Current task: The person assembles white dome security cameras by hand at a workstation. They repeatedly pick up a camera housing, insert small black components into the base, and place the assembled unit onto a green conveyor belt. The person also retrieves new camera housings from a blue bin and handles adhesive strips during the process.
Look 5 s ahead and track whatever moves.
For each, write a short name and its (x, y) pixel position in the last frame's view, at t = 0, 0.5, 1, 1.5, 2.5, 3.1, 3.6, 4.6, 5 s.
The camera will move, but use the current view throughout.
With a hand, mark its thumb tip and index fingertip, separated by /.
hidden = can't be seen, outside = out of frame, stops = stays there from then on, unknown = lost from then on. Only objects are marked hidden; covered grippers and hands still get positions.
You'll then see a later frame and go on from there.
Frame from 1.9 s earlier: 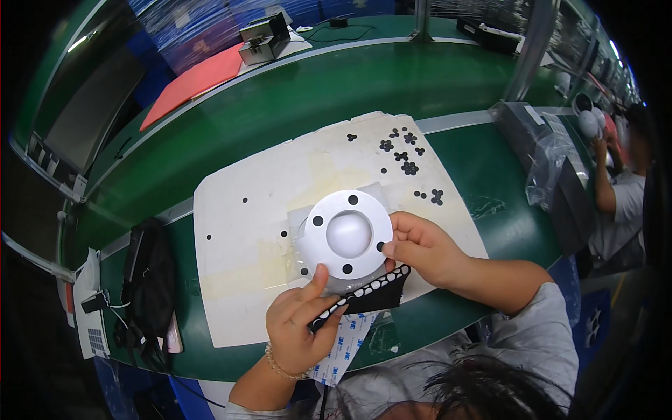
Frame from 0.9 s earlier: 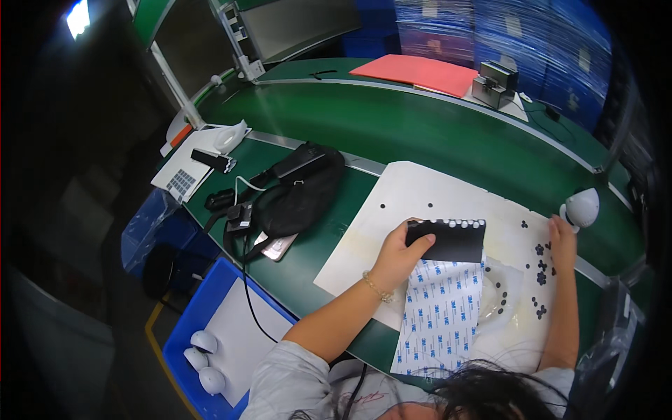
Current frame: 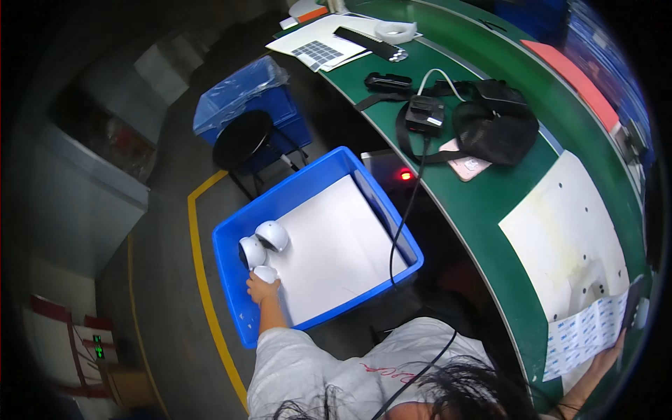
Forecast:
white dome camera: (266, 275) (511, 226) (567, 189) stops
white dome camera: (272, 235) (272, 235) (272, 235) (277, 236) (537, 209) stops
white dome camera: (252, 251) (252, 251) (252, 251) (252, 251) (252, 251) (257, 263) (305, 234) (594, 297) (627, 306)
sheet of black adhesive pads: (590, 328) (581, 329) (582, 345) (579, 351) (569, 348) (565, 352) (556, 358) (574, 348) (593, 341)
left hand: (280, 282)/(251, 272) (483, 256)/(516, 193) (360, 183)/(338, 158) (285, 239)/(264, 222) (322, 180)/(309, 163) (252, 262)/(242, 248) (289, 263)/(269, 226) (578, 312)/(596, 265) (603, 316)/(618, 271)
right hand: (623, 328)/(619, 319) (614, 338)/(614, 326) (607, 359)/(606, 347) (611, 343)/(604, 332) (604, 355)/(604, 346) (604, 351)/(604, 342) (605, 360)/(601, 354) (605, 337)/(600, 325) (601, 343)/(595, 338)

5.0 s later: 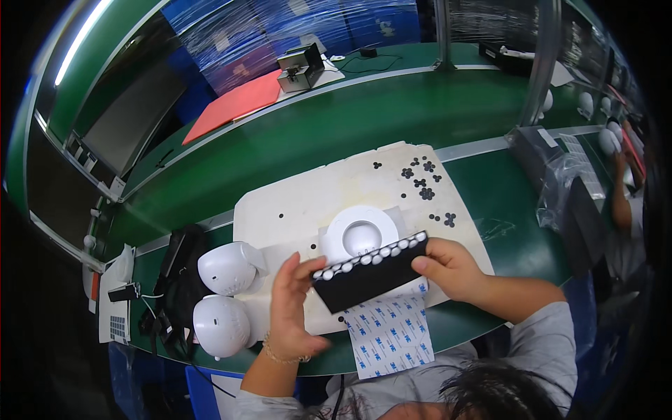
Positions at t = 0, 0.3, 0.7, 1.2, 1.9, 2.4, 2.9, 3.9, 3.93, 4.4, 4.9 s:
white dome camera: (359, 237) (359, 237) (359, 237) (359, 237) (359, 237) (359, 237) (359, 237) (358, 237) (358, 237) (350, 236) (338, 240)
sheet of black adhesive pads: (380, 302) (371, 313) (375, 315) (373, 310) (376, 313) (375, 313) (373, 323) (385, 318) stops
small black round pad: hidden hidden hidden hidden hidden hidden hidden (376, 198) (375, 198) (367, 204) (355, 243)
small black round pad: hidden hidden hidden hidden hidden hidden hidden (386, 173) (387, 175) (368, 188) (348, 203)
left hand: (326, 313)/(301, 255) (345, 307)/(321, 287) (349, 308)/(338, 294) (348, 307)/(340, 296) (346, 309)/(341, 298) (347, 308)/(341, 296) (351, 314)/(348, 300) (360, 328)/(365, 310) (360, 327)/(365, 310) (362, 324)/(365, 307) (362, 322)/(366, 307)
right hand: (413, 261)/(405, 265) (400, 283)/(391, 256) (397, 292)/(386, 276) (409, 279)/(406, 271) (414, 280)/(403, 267) (413, 275)/(399, 267) (393, 309)/(378, 304) (393, 227)/(383, 177) (394, 227)/(382, 178) (386, 235)/(372, 190) (370, 243)/(347, 205)

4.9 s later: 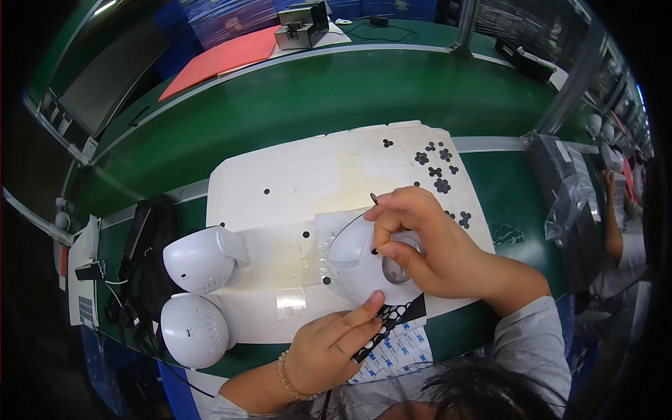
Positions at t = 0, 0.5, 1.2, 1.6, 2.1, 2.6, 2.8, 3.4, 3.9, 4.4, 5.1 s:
white dome camera: (203, 259) (203, 259) (203, 259) (203, 259) (203, 259) (203, 259) (203, 259) (203, 259) (203, 259) (333, 229) (380, 252)
white dome camera: (370, 259) (383, 256) (384, 254) (387, 253) (400, 252) (398, 251) (397, 250) (449, 91) (451, 100) stops
sheet of black adhesive pads: (393, 336) (392, 335) (390, 337) (390, 343) (393, 335) (392, 334) (394, 334) (404, 338) (402, 333) (402, 340) (385, 362)
small black round pad: (374, 198) (408, 274) (395, 293) (395, 291) (395, 291) (395, 291) (395, 291) hidden hidden hidden hidden
left hand: (365, 336)/(375, 322) (365, 331)/(373, 319) (366, 328)/(370, 317) (366, 328)/(374, 316) (354, 328)/(367, 315) (354, 328)/(365, 317) (353, 326)/(365, 316) (387, 355)/(401, 344) (392, 362)/(407, 354) (386, 354)/(405, 342) (373, 339)/(367, 325)
right hand: (389, 249)/(374, 202) (413, 279)/(411, 274) (407, 299)/(408, 289) (398, 323)/(398, 310) (432, 268)/(431, 262) (429, 274)/(429, 264) (436, 262)/(437, 245) (446, 123)/(443, 114) (261, 269)/(239, 208) (376, 244)/(340, 201) (397, 341)/(388, 322)

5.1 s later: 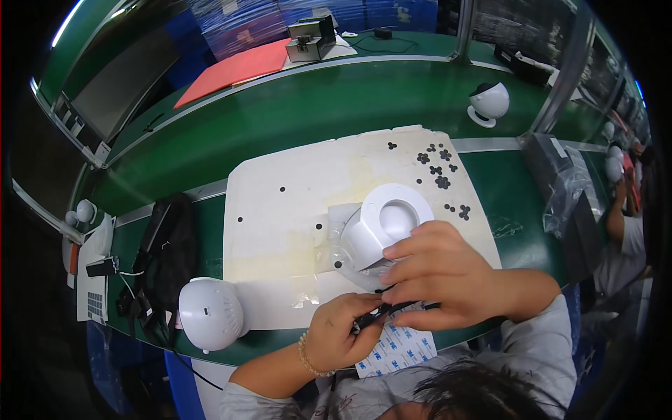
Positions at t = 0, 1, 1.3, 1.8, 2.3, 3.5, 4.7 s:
white dome camera: (384, 228) (384, 228) (397, 234) (397, 230) (384, 236) (383, 236) (392, 233)
sheet of black adhesive pads: (393, 334) (393, 315) (403, 312) (407, 312) (406, 314) (405, 314) (405, 320)
small black round pad: hidden hidden (403, 169) (403, 194) (383, 234) (382, 232) (380, 228)
small black round pad: hidden hidden (414, 143) (414, 173) (380, 181) (389, 195) (408, 270)
right hand: (404, 311)/(395, 288) (417, 313)/(410, 320) (420, 204)/(414, 144) (418, 213)/(411, 172) (393, 235)/(384, 182) (395, 235)/(391, 194) (416, 272)/(416, 266)

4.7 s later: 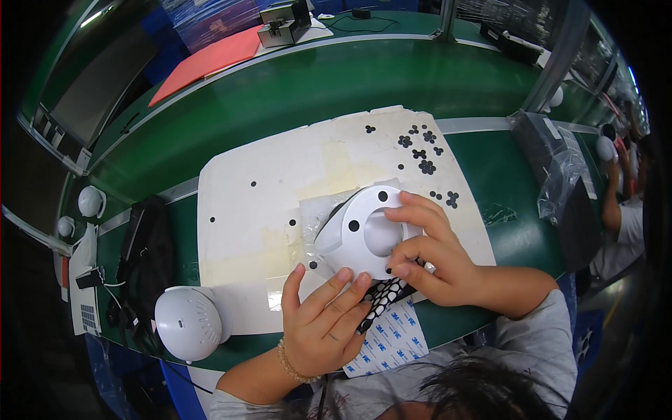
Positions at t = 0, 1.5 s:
right hand: (397, 273)/(397, 266) (421, 248)/(419, 234)

